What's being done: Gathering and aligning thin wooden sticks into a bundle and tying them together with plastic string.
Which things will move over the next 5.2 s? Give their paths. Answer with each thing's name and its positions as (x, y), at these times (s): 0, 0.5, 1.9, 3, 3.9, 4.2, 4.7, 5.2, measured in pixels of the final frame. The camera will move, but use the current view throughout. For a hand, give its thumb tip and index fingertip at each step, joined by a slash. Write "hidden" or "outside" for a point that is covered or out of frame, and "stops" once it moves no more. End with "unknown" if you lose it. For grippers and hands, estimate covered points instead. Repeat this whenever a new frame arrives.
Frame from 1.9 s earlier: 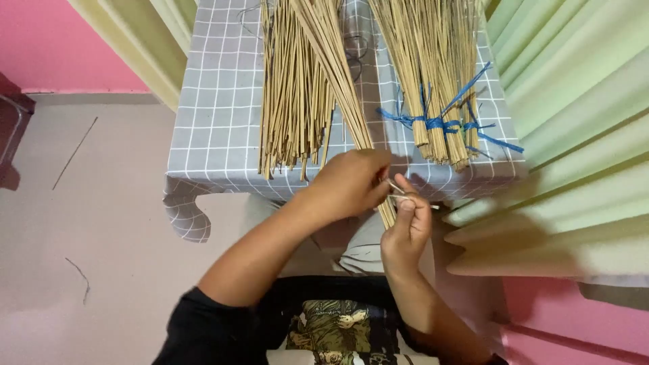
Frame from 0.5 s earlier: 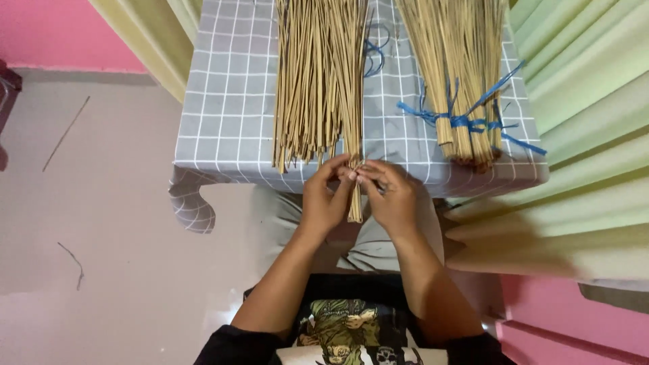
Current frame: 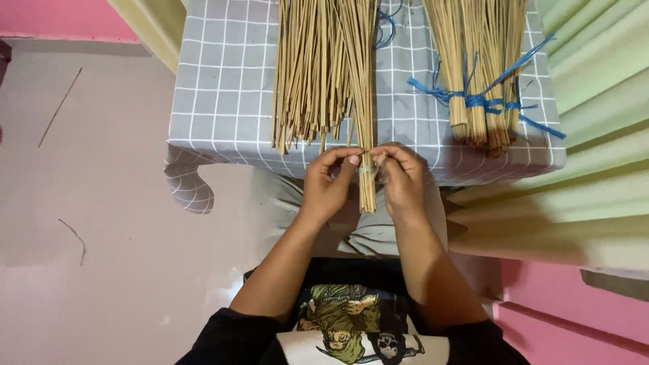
tied bundle of wooden sticks: (362, 81) (363, 89) (364, 90) (370, 104) (374, 100) (375, 101) (377, 93) (337, 82)
pale plastic string: (366, 164) (368, 160) (359, 161) (363, 166) (368, 157) (371, 156) (375, 157) (354, 196)
left hand: (359, 160)/(362, 153) (369, 165)/(369, 165) (344, 156)/(332, 130) (342, 152)/(331, 134) (333, 147)/(323, 133) (335, 146)/(327, 133) (359, 162)/(352, 147) (361, 164)/(359, 144)
right hand: (381, 161)/(370, 153) (374, 159)/(368, 150) (376, 164)/(371, 160) (376, 172)/(371, 167) (406, 163)/(400, 160) (411, 158)/(405, 155) (379, 177)/(385, 155) (348, 222)/(362, 187)

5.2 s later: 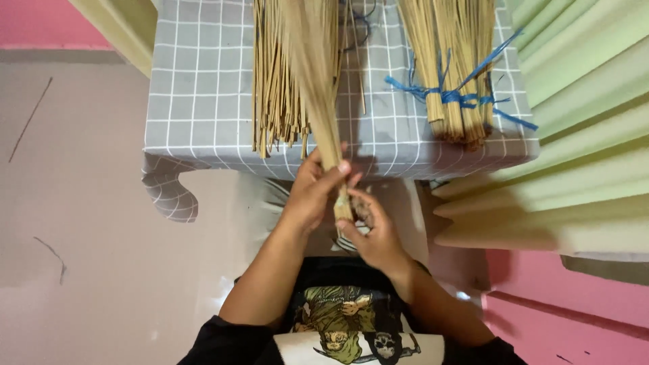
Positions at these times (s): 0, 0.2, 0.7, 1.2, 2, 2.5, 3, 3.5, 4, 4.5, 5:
tied bundle of wooden sticks: (317, 86) (293, 86) (270, 76) (228, 95) outside (470, 20) (480, 21) stops
pale plastic string: (342, 198) (343, 219) (346, 220) (346, 226) (561, 47) hidden hidden hidden hidden hidden hidden
loose bundle of wooden sticks: hidden hidden hidden hidden hidden hidden hidden (265, 33) (251, 17) (244, 56) (428, 58)
left hand: (347, 166)/(343, 146) (335, 157)/(336, 190) (355, 185)/(348, 166) (312, 158)/(307, 154) (303, 180)/(317, 152) (307, 176)/(318, 155) (274, 132)/(275, 125) (275, 66)/(262, 61) (248, 60)/(252, 61) (248, 97)/(265, 107) (307, 136)/(322, 143)
right hand: (337, 224)/(350, 189) (341, 231)/(338, 207) (345, 225)/(336, 206) (340, 234)/(332, 218) (540, 71)/(574, 4) (478, 77)/(483, 88) (483, 122)/(514, 90) (349, 82)/(354, 69) (345, 91)/(346, 81) (352, 73)/(351, 66) (406, 98)/(390, 96)

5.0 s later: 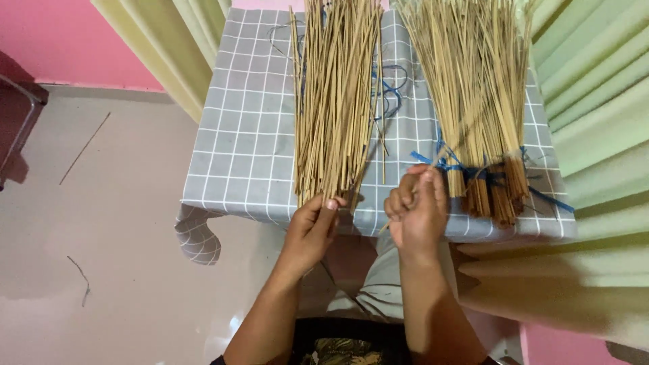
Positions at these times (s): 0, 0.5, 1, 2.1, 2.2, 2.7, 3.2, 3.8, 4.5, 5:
loose bundle of wooden sticks: (454, 137) (461, 150) (414, 118) (464, 169) (464, 148) (618, 137) (416, 91) (439, 87) (441, 102) (435, 122)
handful of thin wooden sticks: hidden hidden hidden hidden hidden hidden (298, 100) (275, 82) (333, 105) (329, 109)
left hand: (330, 202)/(345, 209) (338, 208)/(354, 213) (349, 220)/(357, 248) (349, 218)/(365, 227) (347, 219)/(365, 226) (316, 188)/(315, 178) (308, 149)/(305, 158) (263, 149)/(264, 151) (306, 177)/(307, 185) (304, 188)/(311, 197)
right hand: (431, 171)/(415, 169) (417, 183)/(400, 182) (365, 201)/(360, 193) (409, 194)/(391, 189) (419, 193)/(396, 190) (574, 122)/(540, 143) (403, 146)/(394, 159) (418, 139)/(402, 155) (417, 127)/(384, 134) (401, 201)/(388, 180)

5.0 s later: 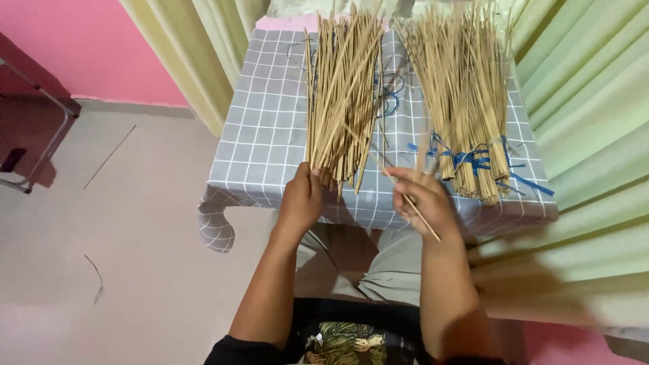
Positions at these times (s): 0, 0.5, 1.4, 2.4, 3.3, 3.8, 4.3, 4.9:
loose bundle of wooden sticks: (430, 117) (458, 127) (483, 130) (501, 144) (505, 145) (501, 136) (503, 157) (497, 176)
handful of thin wooden sticks: (340, 101) (384, 112) (394, 120) (389, 119) (380, 134) (387, 147) (419, 149) (395, 162)
left hand: (316, 168)/(321, 179) (344, 186)/(355, 198) (354, 197)/(365, 206) (353, 195)/(364, 203) (361, 201)/(371, 205) (361, 202)/(373, 200) (371, 214)/(379, 201) (364, 210)/(377, 204)
right hand: (400, 185)/(389, 169) (388, 168)/(376, 156) (376, 174)/(371, 182) (410, 170)/(398, 169) (401, 172)/(394, 165) (415, 169)/(398, 163) (388, 177)/(388, 179) (420, 180)/(402, 174)

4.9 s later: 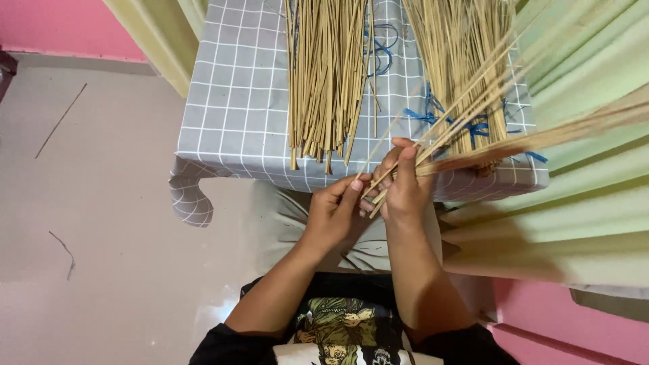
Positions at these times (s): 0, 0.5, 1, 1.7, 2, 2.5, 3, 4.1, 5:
loose bundle of wooden sticks: (502, 145) (541, 108) (475, 61) (495, 70) (493, 69) (469, 70) (460, 76) (475, 81) (462, 83)
handful of thin wooden sticks: hidden hidden (310, 68) (280, 20) (256, 8) (389, 63) (388, 74) (370, 74) (388, 83)
left hand: (356, 183)/(370, 176) (348, 180)/(352, 166) (317, 116)/(304, 110) (257, 108)/(251, 104) (249, 86)/(248, 95) (351, 161)/(365, 168) (350, 170)/(364, 180) (348, 174)/(363, 185) (355, 184)/(366, 203)
right hand: (417, 150)/(398, 143) (531, 94)/(491, 101) (418, 104)/(401, 123) (425, 102)/(406, 118) (428, 103)/(408, 116) (372, 125)/(366, 138) (366, 133)/(367, 129) (386, 133)/(381, 135) (365, 143)/(372, 136)

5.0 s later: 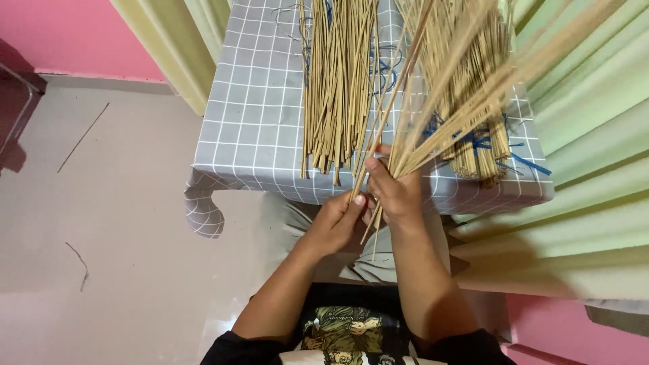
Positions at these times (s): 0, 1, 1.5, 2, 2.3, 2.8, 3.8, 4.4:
loose bundle of wooden sticks: (461, 101) (453, 103) (479, 112) (454, 69) (449, 66) (472, 73) (475, 88) (454, 87)
handful of thin wooden sticks: hidden hidden hidden hidden (310, 79) (289, 43) (388, 84) (394, 90)
left hand: (360, 197)/(371, 215) (357, 194)/(368, 216) (370, 207)/(369, 198) (315, 135)/(299, 142) (313, 128)/(307, 126) (274, 110)/(270, 113) (355, 174)/(362, 187) (357, 180)/(369, 197)
right hand: (369, 158)/(376, 151) (379, 157)/(379, 157) (408, 143)/(405, 146) (399, 124)/(388, 132) (395, 123)/(388, 146) (408, 120)/(398, 138) (385, 145)/(390, 134) (375, 152)/(376, 148)

